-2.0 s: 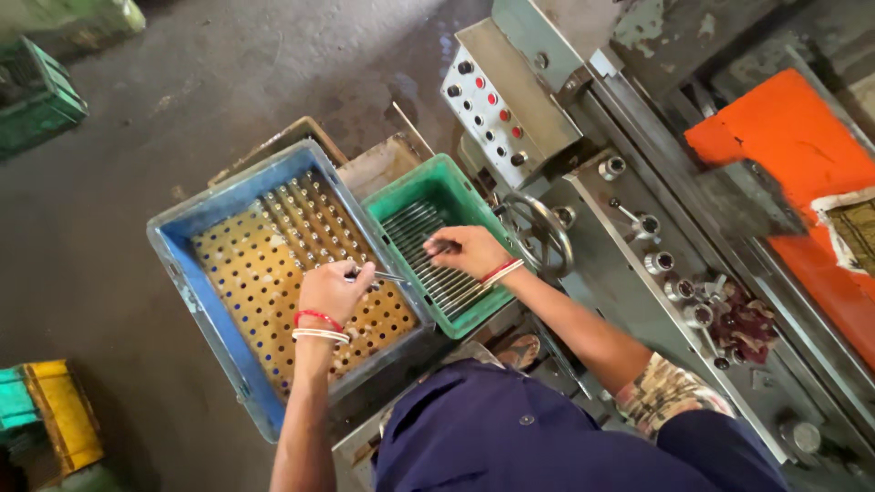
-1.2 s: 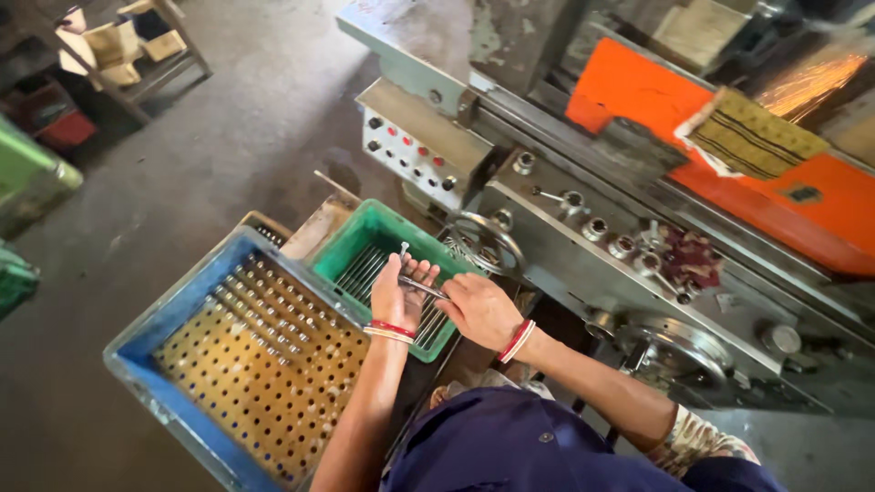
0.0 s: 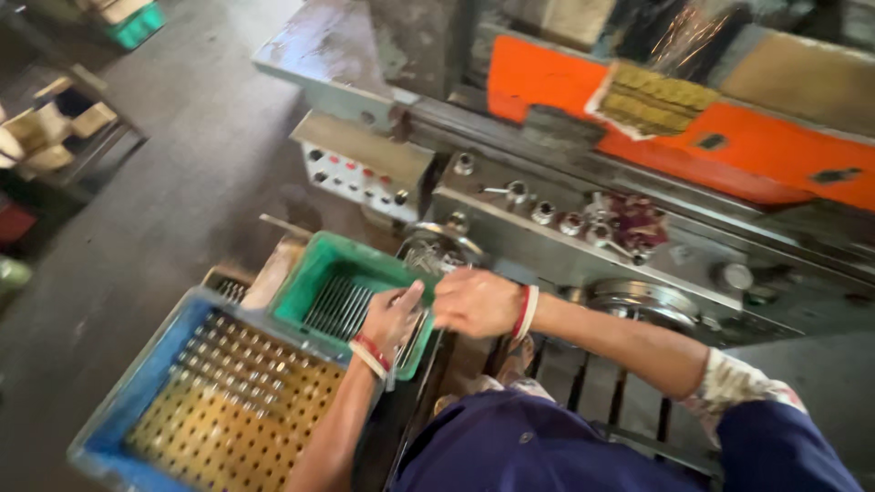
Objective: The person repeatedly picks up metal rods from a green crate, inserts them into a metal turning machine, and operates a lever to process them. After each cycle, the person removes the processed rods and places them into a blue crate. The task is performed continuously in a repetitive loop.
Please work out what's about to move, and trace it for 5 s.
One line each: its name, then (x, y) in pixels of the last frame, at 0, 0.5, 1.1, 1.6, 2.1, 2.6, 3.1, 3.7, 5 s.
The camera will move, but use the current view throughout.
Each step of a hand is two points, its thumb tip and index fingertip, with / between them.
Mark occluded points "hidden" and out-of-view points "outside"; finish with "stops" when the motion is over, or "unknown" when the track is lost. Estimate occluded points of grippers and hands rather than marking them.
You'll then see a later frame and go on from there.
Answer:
metal rod: (414, 307) (423, 300) (403, 322) (384, 331) (371, 281) outside (694, 50) (735, 17) (717, 23)
small metal clamp with pin: (398, 301) (407, 281) (385, 300) (366, 313) (357, 262) outside hidden hidden hidden
left hand: (418, 285)/(422, 304) (429, 277)/(428, 289) (381, 276)/(382, 278) (364, 293)/(365, 294) (359, 235)/(360, 235) outside outside outside outside
right hand: (435, 329)/(446, 319) (438, 319)/(478, 319) (571, 399)/(617, 392) (429, 376)/(439, 357) (678, 346)/(683, 347) outside outside outside outside

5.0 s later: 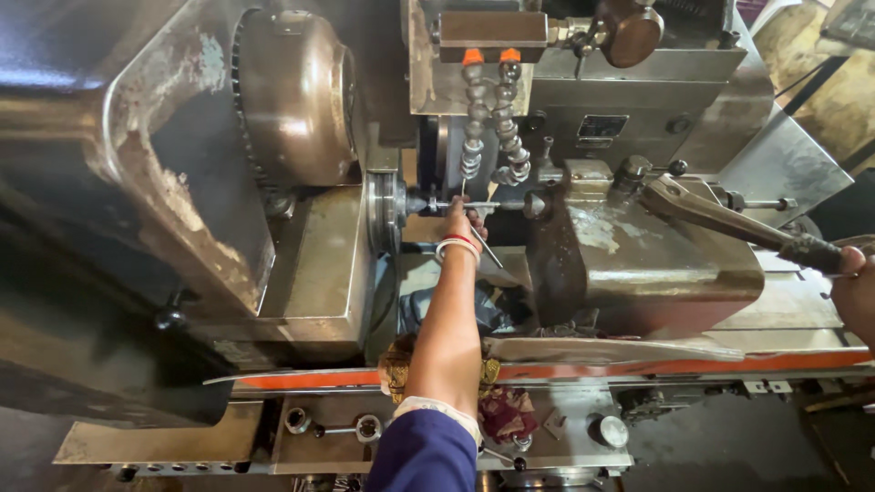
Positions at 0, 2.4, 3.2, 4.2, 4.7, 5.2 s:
metal rod: (485, 247) (461, 208) (462, 211) hidden hidden hidden
metal rod: (474, 205) (448, 220) (467, 241) outside outside outside
small metal clamp with pin: (433, 205) (414, 233) (421, 237) outside outside outside
long metal lever with dark grip: (749, 228) (737, 224) (731, 249) hidden hidden hidden
small metal wrench: hidden hidden (776, 390) outside outside outside
left hand: (454, 186)/(466, 191) (426, 196)/(429, 195) (450, 210)/(444, 203) outside outside outside
right hand: (836, 237)/(830, 274) (821, 250)/(825, 279) (760, 400)/(773, 381) outside outside outside

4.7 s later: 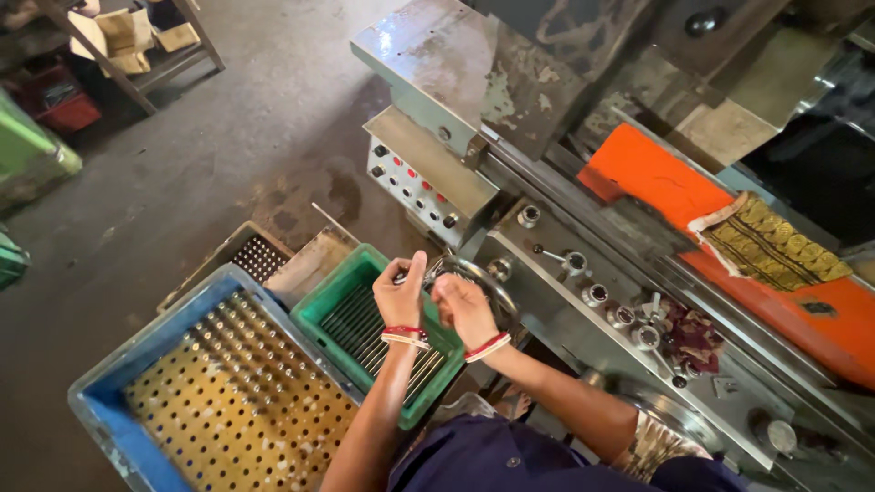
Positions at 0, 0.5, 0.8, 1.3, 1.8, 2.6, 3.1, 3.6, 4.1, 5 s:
metal rod: (403, 277) (393, 342) (379, 345) (332, 334) (218, 400) (294, 376) hidden hidden hidden hidden
metal rod: hidden hidden hidden hidden hidden hidden (387, 362) (386, 386) (409, 421) (397, 464)
small metal clamp with pin: (401, 277) (383, 294) (372, 296) (325, 323) (224, 405) (267, 399) (297, 395) (348, 362) (384, 359) (421, 398)
small metal wrench: (432, 277) (414, 296) (404, 299) (363, 343) (376, 351) hidden hidden hidden hidden (448, 435)
left hand: (419, 255)/(420, 273) (401, 274)/(405, 298) (396, 281)/(392, 307) (317, 304)/(324, 324) (208, 398)/(220, 413) (301, 380)/(303, 385) (300, 391)/(296, 399) (340, 348)/(351, 359) (404, 345)/(404, 345) (448, 386)/(440, 410)
right hand: (445, 279)/(439, 300) (426, 297)/(424, 315) (415, 301)/(415, 311) (358, 353)/(361, 338) (380, 360)/(383, 357) (404, 372)/(401, 364) (386, 380)/(382, 359) (416, 408)/(427, 403) (433, 441)/(447, 420) (475, 457)/(469, 440)

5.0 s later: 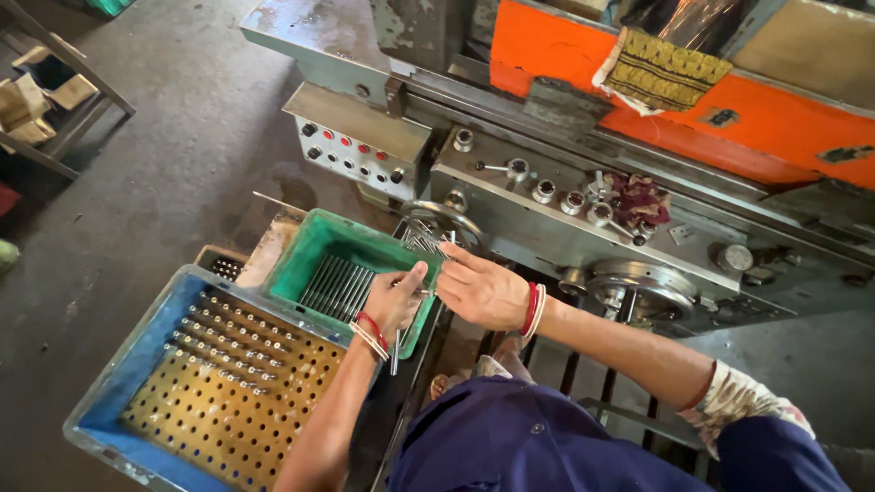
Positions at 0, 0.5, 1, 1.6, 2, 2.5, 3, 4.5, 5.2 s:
metal rod: (396, 347) (430, 302) (381, 290) (386, 253) (519, 34) (700, 17) outside outside outside
small metal clamp with pin: (401, 284) (415, 287) (354, 259) (365, 225) outside hidden hidden hidden hidden
small metal wrench: (428, 291) (449, 320) (509, 309) hidden hidden hidden hidden hidden hidden
left hand: (421, 265)/(422, 291) (439, 267)/(436, 293) (338, 240)/(354, 254) (357, 204)/(361, 201) outside outside outside outside outside
right hand: (457, 302)/(447, 287) (444, 336)/(483, 334) (492, 302)/(524, 314) (642, 342)/(648, 342) outside outside outside outside outside

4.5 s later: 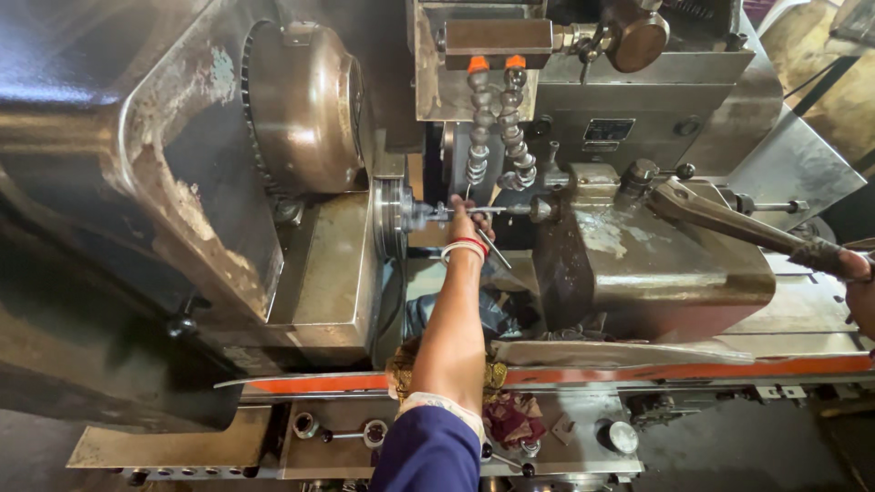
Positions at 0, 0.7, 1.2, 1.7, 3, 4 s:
metal rod: (487, 209) (454, 217) (448, 234) (455, 224) (321, 402) outside
metal rod: (492, 247) (496, 247) (479, 245) (467, 212) (422, 282) hidden
small metal clamp with pin: (440, 212) (436, 216) (431, 233) (426, 234) (316, 401) outside
small metal clamp with pin: hidden hidden hidden (436, 210) (382, 281) hidden
left hand: (451, 184)/(474, 193) (446, 196)/(458, 196) (445, 209)/(454, 207) (434, 201)/(437, 199) (350, 404)/(347, 390) outside

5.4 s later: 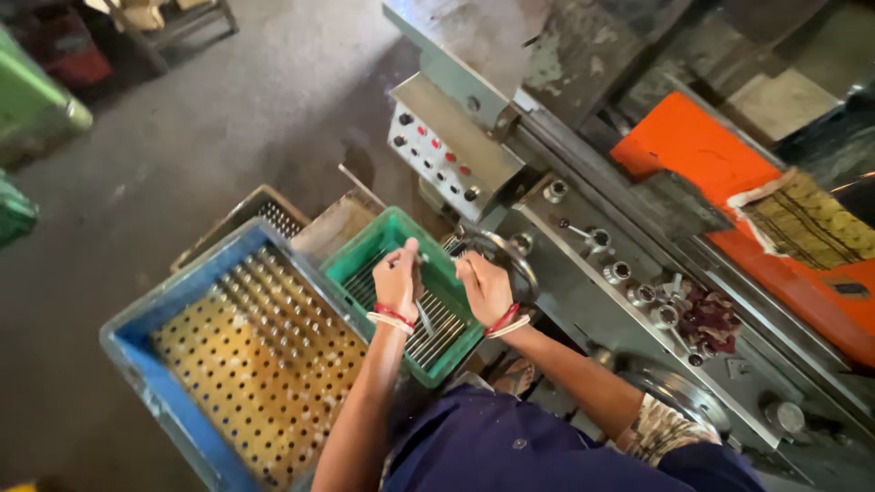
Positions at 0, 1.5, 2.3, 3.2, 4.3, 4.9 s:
metal rod: (421, 313) (274, 354) hidden hidden hidden hidden
metal rod: hidden (423, 325) (403, 327) (428, 398) (474, 402) (403, 361)
small metal clamp with pin: (395, 262) hidden (360, 312) (433, 337) (463, 380) (389, 326)
small metal wrench: (457, 260) hidden hidden (481, 368) (502, 438) hidden
left hand: (414, 240)/(414, 262) (288, 343)/(278, 358) (354, 308)/(366, 314) (461, 323)/(459, 342) (494, 375)/(466, 392) (387, 300)/(394, 313)
right hand: (455, 271)/(456, 273) (426, 326)/(429, 318) (436, 338)/(449, 337) (497, 390)/(501, 378) (482, 442)/(522, 453) (581, 413)/(600, 434)

